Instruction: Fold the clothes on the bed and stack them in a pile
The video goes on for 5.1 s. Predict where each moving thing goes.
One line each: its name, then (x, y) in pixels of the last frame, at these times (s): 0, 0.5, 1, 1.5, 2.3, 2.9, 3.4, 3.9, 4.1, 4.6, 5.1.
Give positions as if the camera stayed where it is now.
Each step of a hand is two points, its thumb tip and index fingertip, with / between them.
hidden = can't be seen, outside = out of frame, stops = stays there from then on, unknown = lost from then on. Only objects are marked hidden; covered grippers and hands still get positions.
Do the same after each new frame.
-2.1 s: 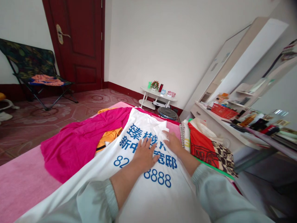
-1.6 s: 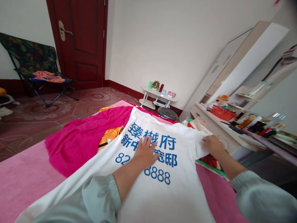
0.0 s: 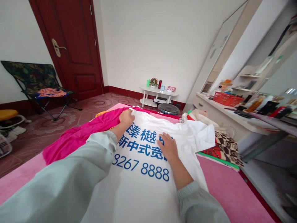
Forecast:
white T-shirt with blue print: (142, 170) (142, 171) (142, 171) (142, 171) (142, 170) (142, 171) (143, 172) (144, 172) (143, 172) (144, 171) (142, 182)
left hand: (136, 117)/(134, 113) (142, 139)/(146, 133) (148, 134)/(143, 127) (144, 133)/(148, 135) (141, 127)/(140, 123) (148, 131)/(148, 126) (149, 132)/(148, 126) (150, 133)/(149, 126) (150, 132)/(148, 125) (151, 135)/(148, 127) (141, 158)/(141, 146)
right hand: (159, 140)/(160, 135) (170, 138)/(169, 134) (168, 138)/(167, 136) (168, 140)/(164, 138) (167, 140)/(164, 138) (166, 140)/(163, 138) (168, 125)/(170, 121) (167, 125)/(170, 121) (157, 131)/(160, 125) (158, 132)/(162, 128) (157, 152)/(166, 143)

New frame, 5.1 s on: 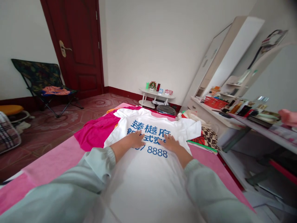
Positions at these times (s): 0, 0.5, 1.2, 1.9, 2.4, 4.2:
white T-shirt with blue print: (147, 161) (143, 160) (143, 158) (144, 156) (146, 157) (158, 160)
left hand: (147, 143)/(146, 136) (122, 154)/(123, 143) (93, 157)/(93, 153) (123, 114)/(118, 114) (156, 134)/(158, 125) unknown
right hand: (158, 140)/(164, 135) (162, 150)/(165, 147) (152, 148)/(151, 142) (153, 148)/(151, 142) (155, 147)/(154, 140) (159, 128)/(160, 127)

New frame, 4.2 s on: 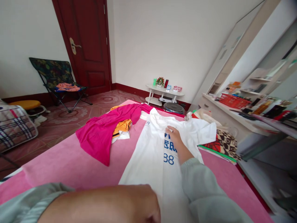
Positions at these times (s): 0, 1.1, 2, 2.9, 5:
white T-shirt with blue print: (162, 164) (163, 155) hidden (161, 172) (167, 163)
right hand: (166, 128)/(167, 127) (170, 122)/(170, 121) unknown

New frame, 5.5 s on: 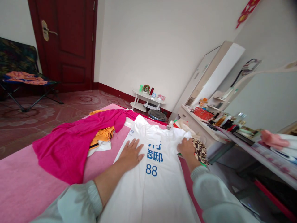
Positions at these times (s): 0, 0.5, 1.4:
white T-shirt with blue print: (150, 173) (150, 174) (144, 193)
left hand: (144, 154)/(144, 145) (143, 153)/(142, 142) (147, 142)/(145, 134)
right hand: (180, 144)/(182, 141) (174, 125)/(174, 123) outside

